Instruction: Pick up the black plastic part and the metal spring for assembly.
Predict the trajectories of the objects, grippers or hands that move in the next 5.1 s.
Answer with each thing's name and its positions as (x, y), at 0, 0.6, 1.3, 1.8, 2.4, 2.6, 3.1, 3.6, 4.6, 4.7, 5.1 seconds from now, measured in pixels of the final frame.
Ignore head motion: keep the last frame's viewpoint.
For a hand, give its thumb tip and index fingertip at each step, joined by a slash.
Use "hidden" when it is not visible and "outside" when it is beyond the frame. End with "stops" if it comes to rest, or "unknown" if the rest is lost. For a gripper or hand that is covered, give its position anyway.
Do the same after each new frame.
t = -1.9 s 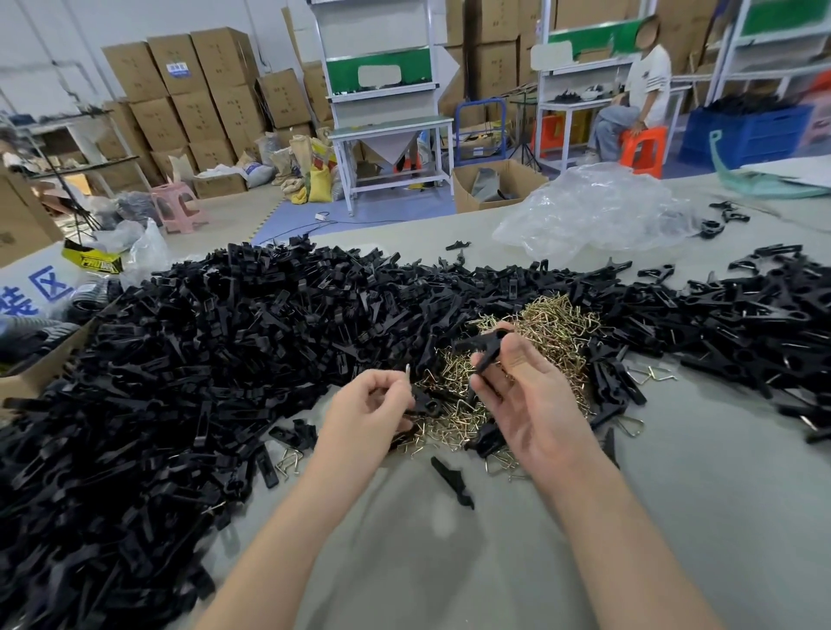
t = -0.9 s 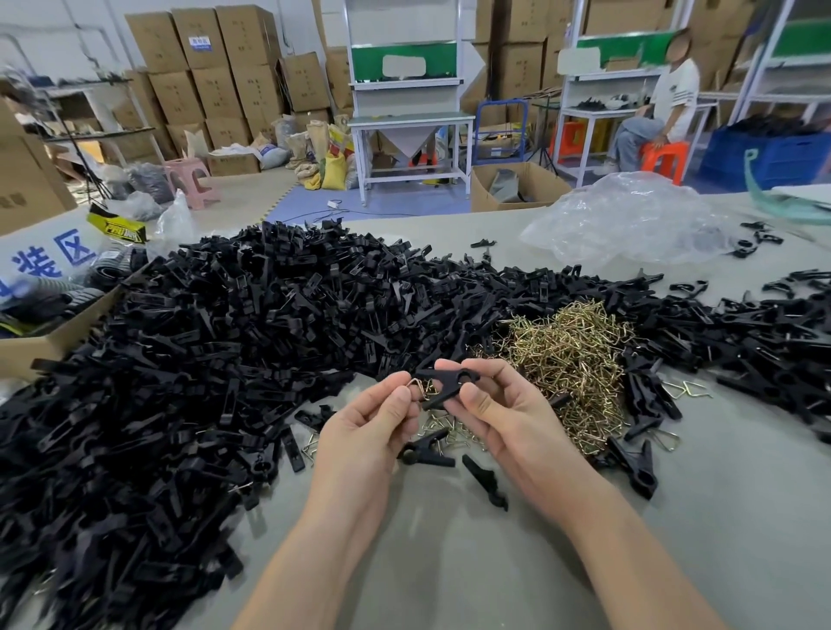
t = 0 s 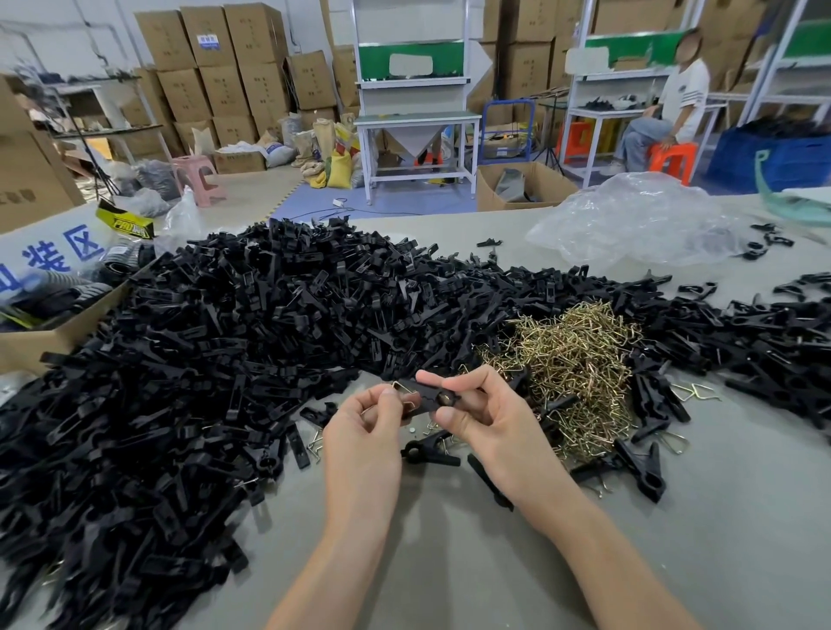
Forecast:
black plastic clip: (431, 396) (422, 399) (417, 400) (428, 416) (429, 441) (420, 435) (416, 435) (430, 431) (387, 422) (391, 415) (419, 411)
left hand: (387, 386)/(403, 390) (385, 387)/(406, 392) (399, 390)/(430, 397) (428, 368)/(474, 418) (416, 392)/(465, 415) (417, 391)/(448, 429) (434, 394)/(445, 418) (404, 382)/(443, 397) (390, 386)/(406, 433) (392, 383)/(416, 430) (389, 364)/(471, 398)
right hand: (439, 413)/(446, 396) (429, 415)/(439, 398) (421, 423)/(430, 404) (409, 436)/(411, 398) (406, 455)/(398, 425) (415, 450)/(413, 417) (420, 447)/(412, 421) (418, 436)/(393, 403) (383, 448)/(398, 372) (387, 448)/(401, 372) (413, 431)/(423, 392)

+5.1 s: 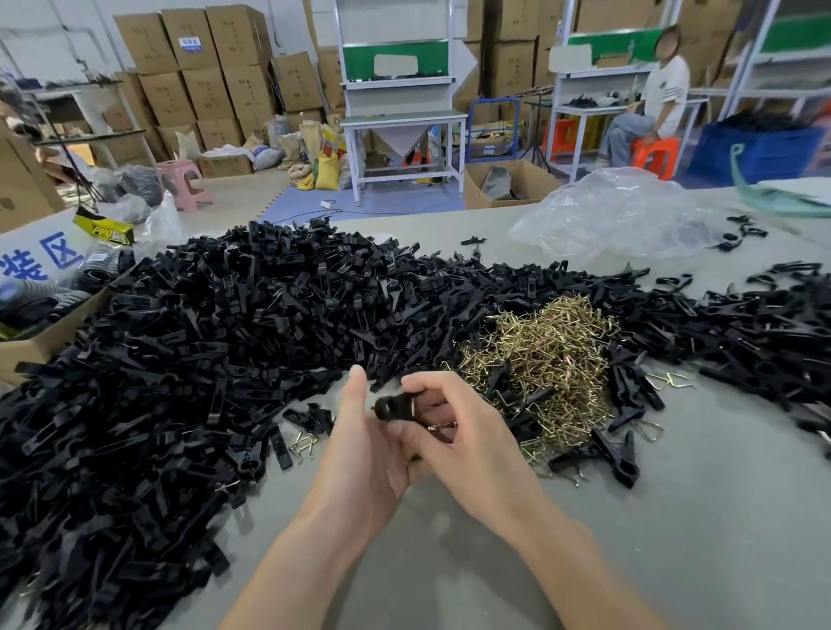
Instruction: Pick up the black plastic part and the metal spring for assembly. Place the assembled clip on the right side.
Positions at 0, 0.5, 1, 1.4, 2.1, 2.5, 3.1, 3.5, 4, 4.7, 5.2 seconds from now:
black plastic clip: (396, 408) (725, 246) hidden hidden hidden hidden hidden hidden hidden hidden hidden
black plastic clip half: hidden hidden hidden hidden (355, 376) (375, 373) (379, 386) (398, 392) (398, 406) (403, 396) (407, 403)
black plastic clip half: hidden hidden hidden (430, 397) (433, 397) (405, 385) (441, 376) (440, 380) (437, 384) (428, 390) (426, 397)
left hand: (366, 363)/(448, 394) (489, 381)/(526, 400) (399, 422)/(400, 408) (380, 387)/(358, 358) (357, 390)/(367, 374) (380, 389)/(394, 376) (379, 391)/(377, 349) (407, 409)/(412, 372) (385, 379)/(415, 384) (406, 405)/(417, 377) (400, 404)/(422, 387)
right hand: (390, 428)/(399, 389) (749, 244)/(680, 250) (493, 365)/(479, 343) (447, 398)/(426, 375) (457, 380)/(444, 346) (403, 401)/(403, 357) (436, 377)/(439, 348) (432, 379)/(426, 350) (433, 385)/(422, 358) (424, 398)/(415, 357) (421, 397)/(414, 355)

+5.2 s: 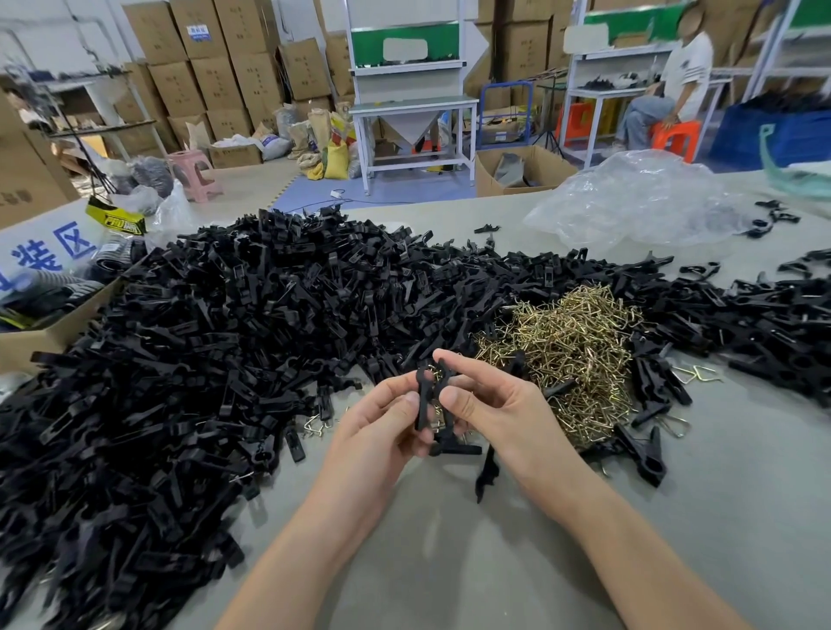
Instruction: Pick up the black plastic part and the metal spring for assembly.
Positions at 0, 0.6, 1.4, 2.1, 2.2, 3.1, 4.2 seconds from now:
black plastic clip half: (423, 396) (426, 396) (485, 347) (534, 328) (536, 328) (471, 359) (427, 407)
black plastic clip half: (444, 390) (444, 392) (496, 364) (544, 342) (545, 343) (480, 377) (436, 432)
brass wire spring: hidden hidden hidden hidden (490, 380) (437, 377) hidden
left hand: (417, 397)/(440, 379) (423, 399)/(427, 388) (408, 396)/(426, 396) (503, 386)/(499, 384) (481, 378)/(480, 387) (426, 378)/(434, 378) (460, 370)/(496, 396)
right hand: (439, 391)/(431, 346) (442, 397)/(430, 355) (509, 350)/(495, 338) (566, 328)/(551, 318) (564, 328)/(549, 318) (500, 358)/(484, 340) (432, 417)/(432, 400)

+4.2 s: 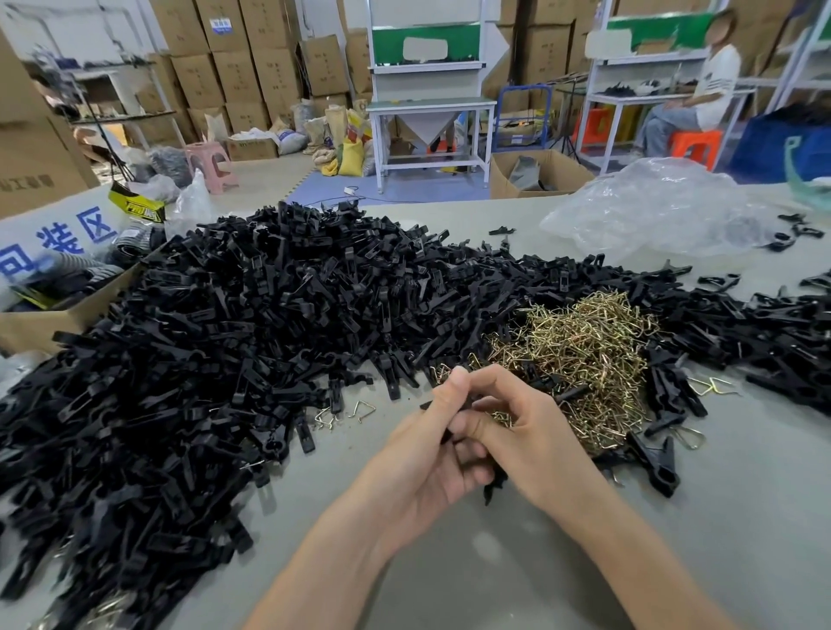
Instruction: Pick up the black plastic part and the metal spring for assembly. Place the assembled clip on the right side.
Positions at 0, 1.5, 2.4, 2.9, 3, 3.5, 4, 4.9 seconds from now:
black plastic clip: (461, 443) (461, 443) (461, 443) (461, 443) (461, 443) (437, 406) hidden hidden
left hand: (478, 369)/(511, 397) (496, 414)/(513, 416) (446, 382)/(471, 381) (395, 378)/(414, 371) (397, 388)/(414, 377) (374, 394)/(382, 371) (401, 389)/(397, 352) (411, 389)/(417, 376)
right hand: (445, 415)/(446, 397) (440, 432)/(433, 368) (825, 278)/(720, 293) (457, 388)/(442, 353) (461, 394)/(444, 364) (435, 418)/(439, 390) (578, 343)/(607, 317) (505, 374)/(492, 345)

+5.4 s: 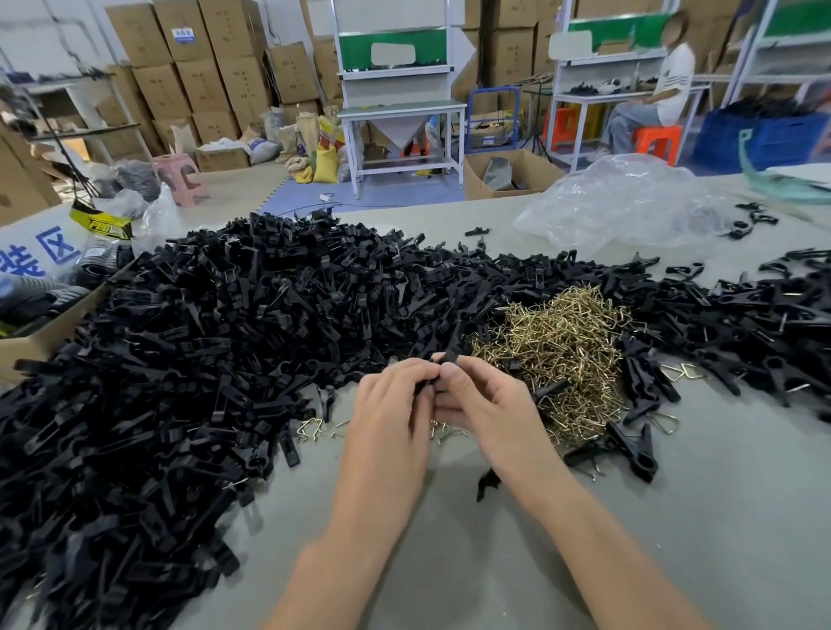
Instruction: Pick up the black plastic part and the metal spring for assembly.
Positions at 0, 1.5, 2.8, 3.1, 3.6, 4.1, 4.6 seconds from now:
black plastic clip half: (423, 384) (428, 373) (493, 334) (461, 353) (436, 366) (431, 370) (427, 395)
black plastic clip half: (449, 359) (441, 373) (498, 348) (469, 369) (439, 381) (437, 384) (432, 407)
brass wire spring: hidden hidden hidden (428, 389) (415, 371) (419, 380) hidden
left hand: (424, 389)/(444, 370) (424, 379)/(428, 361) (451, 416)/(451, 420) (417, 379)/(429, 385) (408, 375)/(416, 374) (418, 387)/(426, 391) (426, 371)/(460, 387)
right hand: (444, 367)/(428, 367) (434, 384)/(434, 340) (511, 342)/(515, 323) (479, 359)/(478, 338) (442, 385)/(453, 366) (437, 387)/(450, 366) (427, 411)/(428, 389)

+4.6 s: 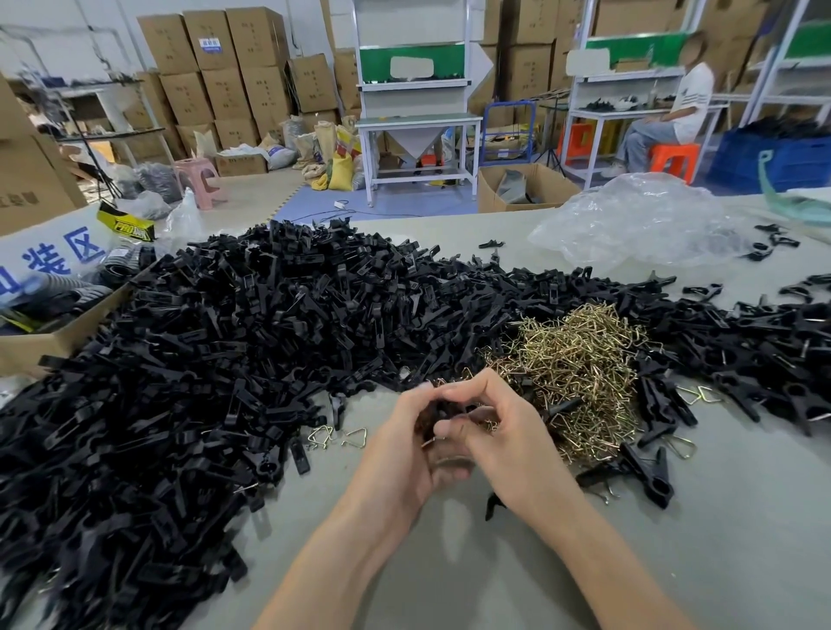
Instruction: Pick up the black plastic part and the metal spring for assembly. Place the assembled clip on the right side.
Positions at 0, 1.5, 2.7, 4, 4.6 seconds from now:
left hand: (439, 384)/(472, 402) (416, 379)/(475, 430) (383, 400)/(384, 384) (351, 389)/(357, 366) (377, 376)/(392, 360)
right hand: (439, 424)/(441, 404) (425, 458)/(421, 375) (509, 337)/(515, 307) (462, 394)/(440, 370) (442, 393)/(428, 366)

